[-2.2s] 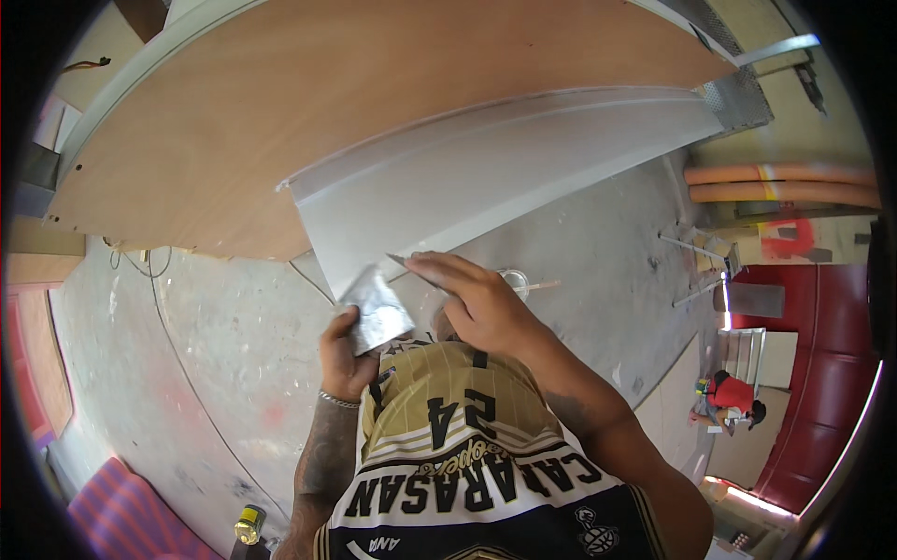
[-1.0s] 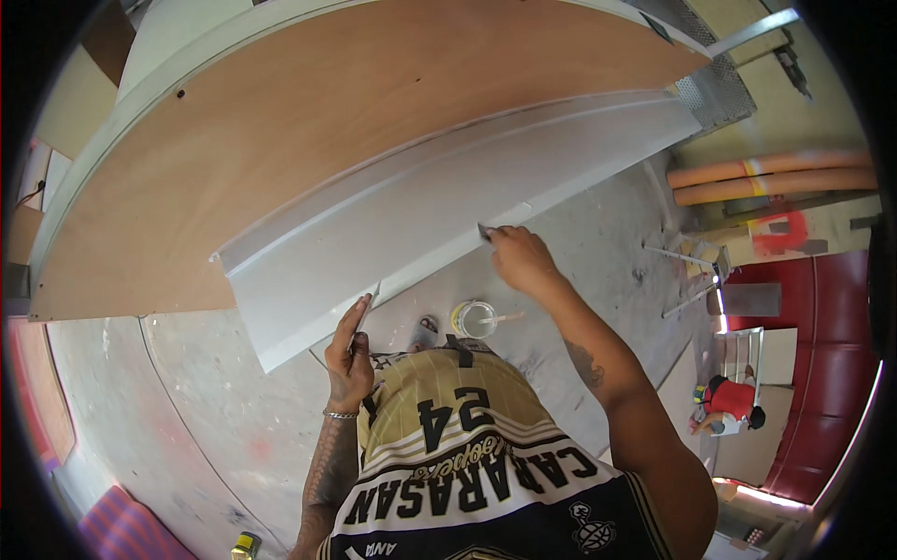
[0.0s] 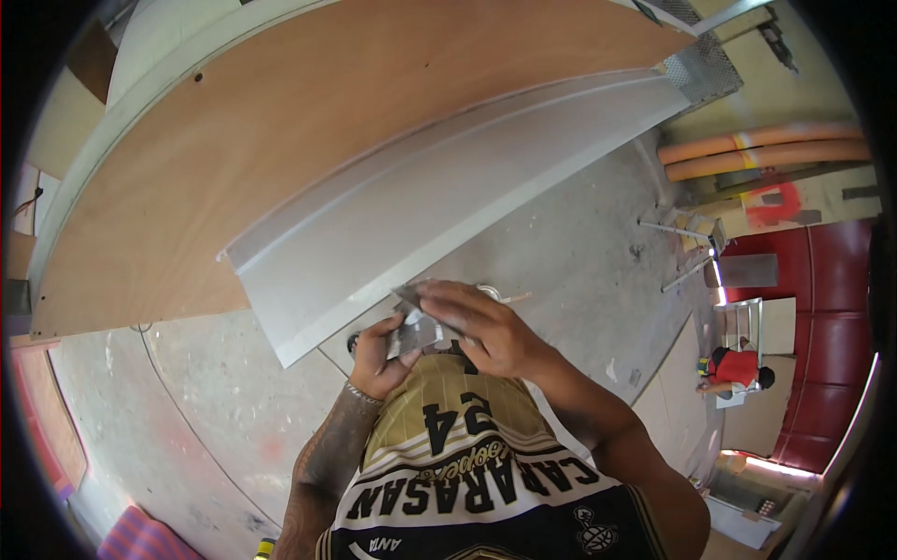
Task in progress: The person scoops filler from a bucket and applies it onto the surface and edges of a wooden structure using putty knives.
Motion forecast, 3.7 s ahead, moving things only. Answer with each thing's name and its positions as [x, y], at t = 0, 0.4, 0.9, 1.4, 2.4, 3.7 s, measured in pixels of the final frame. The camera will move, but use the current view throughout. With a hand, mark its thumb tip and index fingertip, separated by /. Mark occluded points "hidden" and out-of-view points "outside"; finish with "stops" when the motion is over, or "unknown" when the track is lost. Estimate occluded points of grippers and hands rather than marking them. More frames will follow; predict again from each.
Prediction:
shiny metal putty knife: [413, 332] [368, 275] [346, 316] [347, 300] [464, 286] [418, 214]
dark metal putty knife: [416, 297] [535, 183] [437, 250] [460, 281] [488, 325] [516, 119]
left hand: [400, 319]/[408, 310] [343, 277]/[353, 254] [323, 314]/[331, 301] [322, 302]/[333, 284] [446, 320]/[471, 298] [416, 232]/[402, 212]
right hand: [461, 329]/[428, 300] [546, 204]/[530, 183] [449, 268]/[443, 247] [479, 299]/[454, 272] [512, 300]/[486, 284] [521, 125]/[522, 126]

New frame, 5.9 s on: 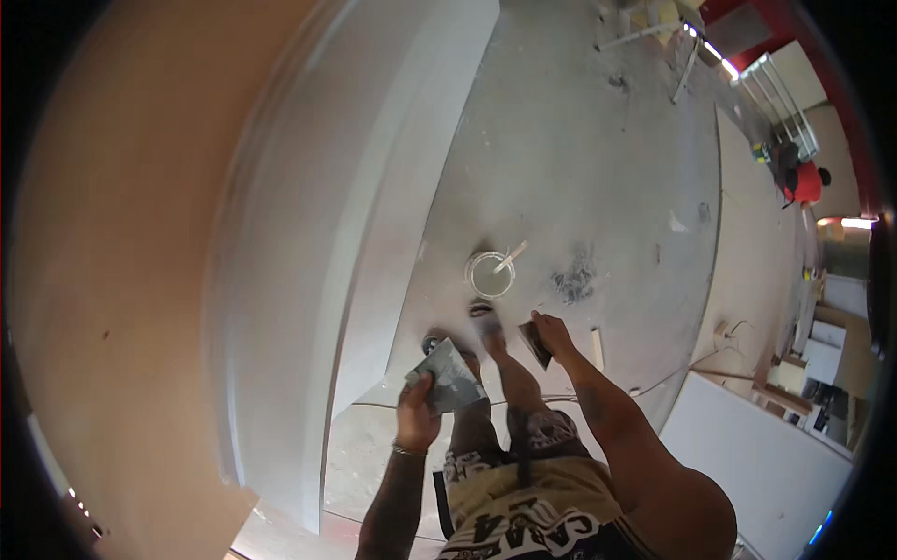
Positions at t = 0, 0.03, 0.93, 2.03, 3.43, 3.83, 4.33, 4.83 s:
shiny metal putty knife: [448, 377] [452, 372] [454, 330] [478, 289] [440, 375] [292, 376] [258, 356] [312, 377]
dark metal putty knife: [535, 343] [530, 338] [499, 313] [525, 348] [505, 408] [376, 283] [355, 104] [354, 37]
wooden mixing stick: [510, 256] [510, 256] [511, 286] [518, 301] [525, 451] hidden hidden hidden
left hand: [422, 382]/[429, 366] [431, 372]/[438, 358] [444, 321]/[448, 322] [478, 294]/[477, 289] [385, 383]/[411, 353] [260, 383]/[278, 360] [239, 367]/[250, 343] [294, 400]/[296, 376]
right hand: [530, 321]/[533, 320] [527, 315]/[533, 315] [514, 288]/[515, 284] [527, 318]/[529, 305] [551, 404]/[522, 436] [442, 275]/[364, 302] [390, 83]/[357, 104] [337, 41]/[339, 42]

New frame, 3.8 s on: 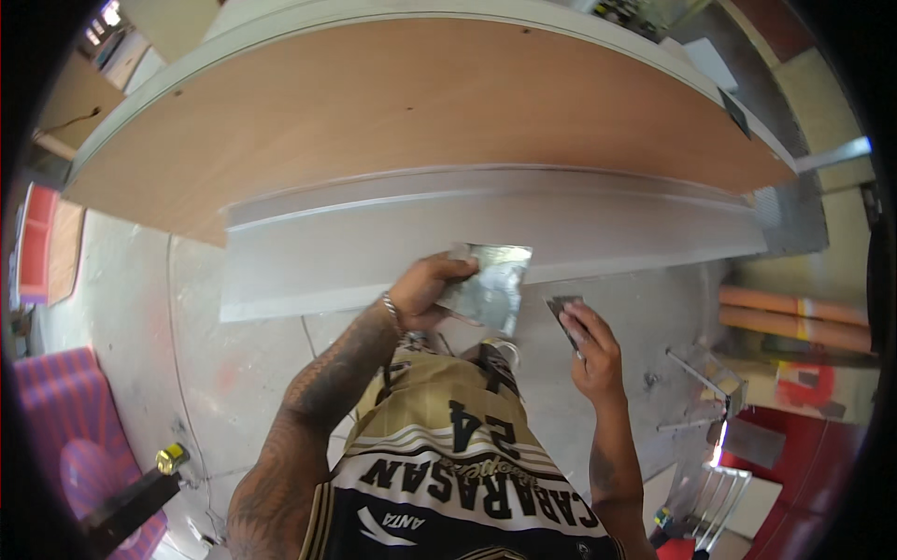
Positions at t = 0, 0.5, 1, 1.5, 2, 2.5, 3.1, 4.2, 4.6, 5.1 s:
shiny metal putty knife: [489, 286] [470, 248] [447, 286] [447, 288] [445, 284] [468, 266] [444, 277] [421, 285] [434, 272] [469, 256]
dark metal putty knife: [566, 319] [612, 249] [634, 210] [583, 199] [513, 202] [525, 282] [635, 200] [494, 198] [477, 281] [665, 216]
left hand: [475, 264]/[489, 271] [460, 235]/[470, 236] [427, 278]/[436, 271] [426, 277]/[436, 274] [425, 274]/[435, 272] [441, 252]/[458, 247] [420, 264]/[433, 257] [401, 275]/[414, 267] [418, 266]/[432, 260] [449, 244]/[460, 235]
right hand: [578, 347]/[563, 320] [629, 266]/[612, 250] [630, 201]/[627, 199] [582, 202]/[585, 202] [518, 212]/[528, 208] [551, 301]/[527, 274] [637, 207]/[636, 207] [498, 212]/[504, 209] [500, 300]/[483, 264] [659, 222]/[658, 220]

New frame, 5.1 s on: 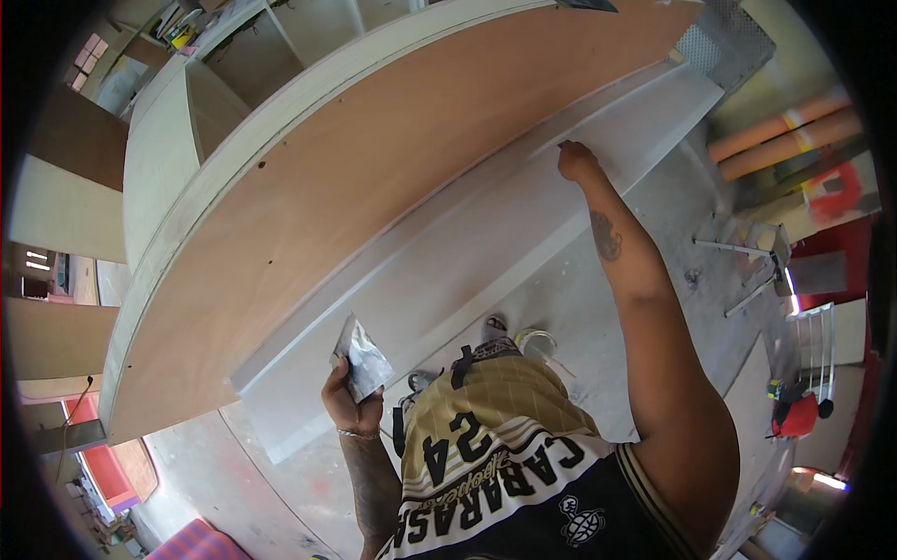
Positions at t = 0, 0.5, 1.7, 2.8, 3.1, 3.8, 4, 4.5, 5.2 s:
shiny metal putty knife: [363, 358] [359, 372] [432, 322] [401, 324] [386, 339] [350, 367] [348, 371] [334, 343] [335, 391]
dark metal putty knife: [563, 146] [466, 192] [479, 326] [552, 155] [512, 181] [387, 309] [376, 325] [552, 171] [413, 252]
left hand: [339, 363]/[347, 346] [339, 376]/[347, 364] [429, 345]/[424, 321] [399, 344]/[392, 323] [380, 361]/[376, 340] [342, 389]/[341, 369] [328, 382]/[337, 371] [313, 349]/[323, 331] [317, 399]/[323, 385]
right hand: [560, 156]/[560, 153] [464, 197]/[476, 198] [492, 301]/[463, 297] [556, 162]/[555, 158] [515, 191]/[514, 183] [403, 317]/[393, 302] [405, 336]/[381, 325] [552, 188]/[544, 177] [424, 270]/[426, 263]

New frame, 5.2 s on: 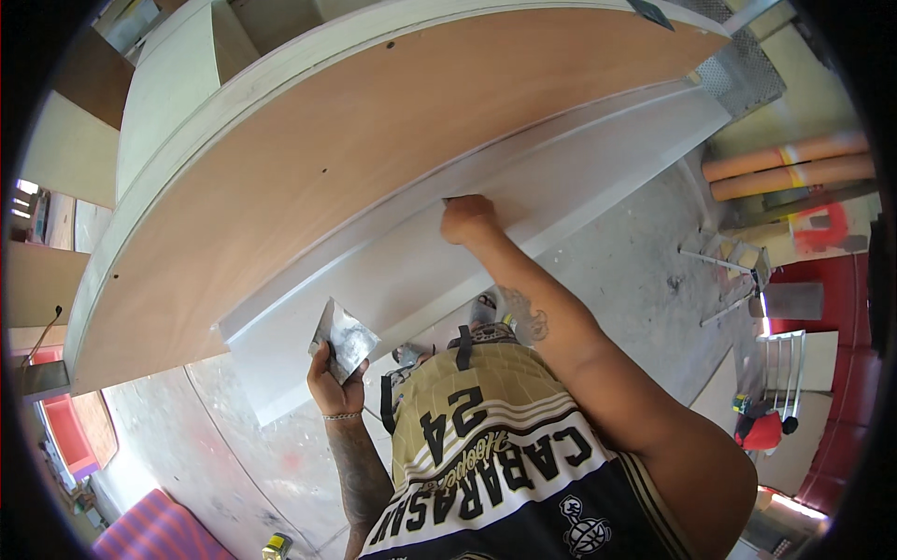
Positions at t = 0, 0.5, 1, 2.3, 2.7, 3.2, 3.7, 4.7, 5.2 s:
shiny metal putty knife: [343, 339] [380, 335] [483, 245] [398, 274] [386, 284] [453, 274] [377, 310] [489, 263] [467, 278]
dark metal putty knife: [447, 203] [369, 301] [539, 250] [536, 170] [460, 217] [484, 283] [578, 167] [567, 256] [611, 169]
left hand: [322, 346]/[330, 331] [354, 330]/[366, 317] [461, 285]/[488, 253] [391, 299]/[382, 276] [378, 308]/[374, 289] [438, 286]/[445, 272] [351, 318]/[359, 299] [490, 292]/[487, 260] [470, 293]/[474, 257]
right hand: [457, 223]/[457, 217] [427, 318]/[375, 302] [569, 232]/[534, 226] [538, 179]/[539, 174] [468, 233]/[469, 217] [512, 288]/[478, 263] [580, 180]/[579, 167] [575, 276]/[556, 251] [619, 179]/[610, 165]

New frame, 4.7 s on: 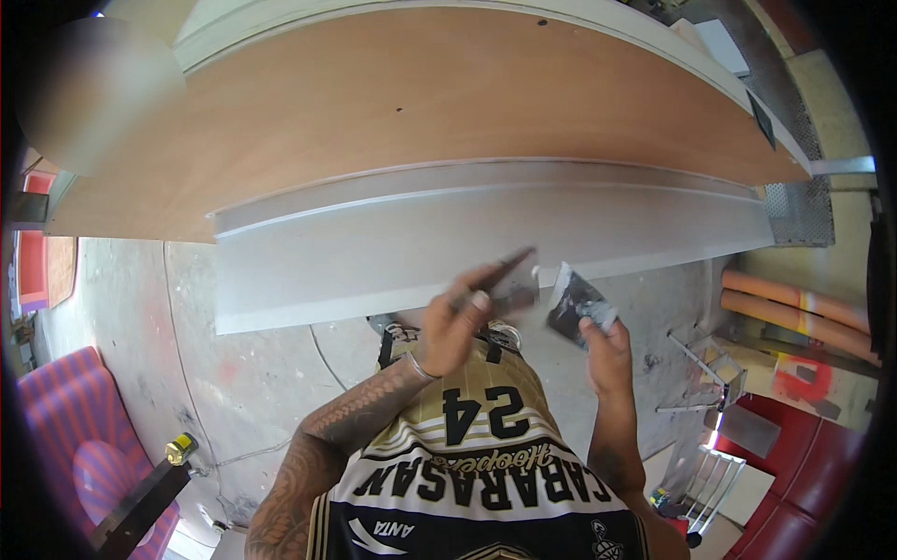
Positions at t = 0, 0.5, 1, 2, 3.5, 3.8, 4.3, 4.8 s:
shiny metal putty knife: [505, 281] [474, 284] [420, 285] [347, 282] [562, 338] [593, 358] [633, 409] [609, 421]
dark metal putty knife: [579, 307] [655, 240] [652, 228] [500, 278] [572, 373] [616, 399] [619, 427] [629, 423]
left hand: [492, 311]/[504, 277] [469, 299]/[491, 267] [394, 307]/[399, 286] [315, 296]/[322, 275] [553, 330]/[555, 333] [587, 349]/[587, 352] [637, 401]/[635, 400] [617, 410]/[615, 409]
right hand: [577, 330]/[571, 297] [658, 254]/[655, 236] [647, 245]/[645, 228] [522, 289]/[509, 267] [575, 398]/[581, 376] [607, 417]/[623, 399] [614, 442]/[627, 429] [622, 436]/[630, 422]

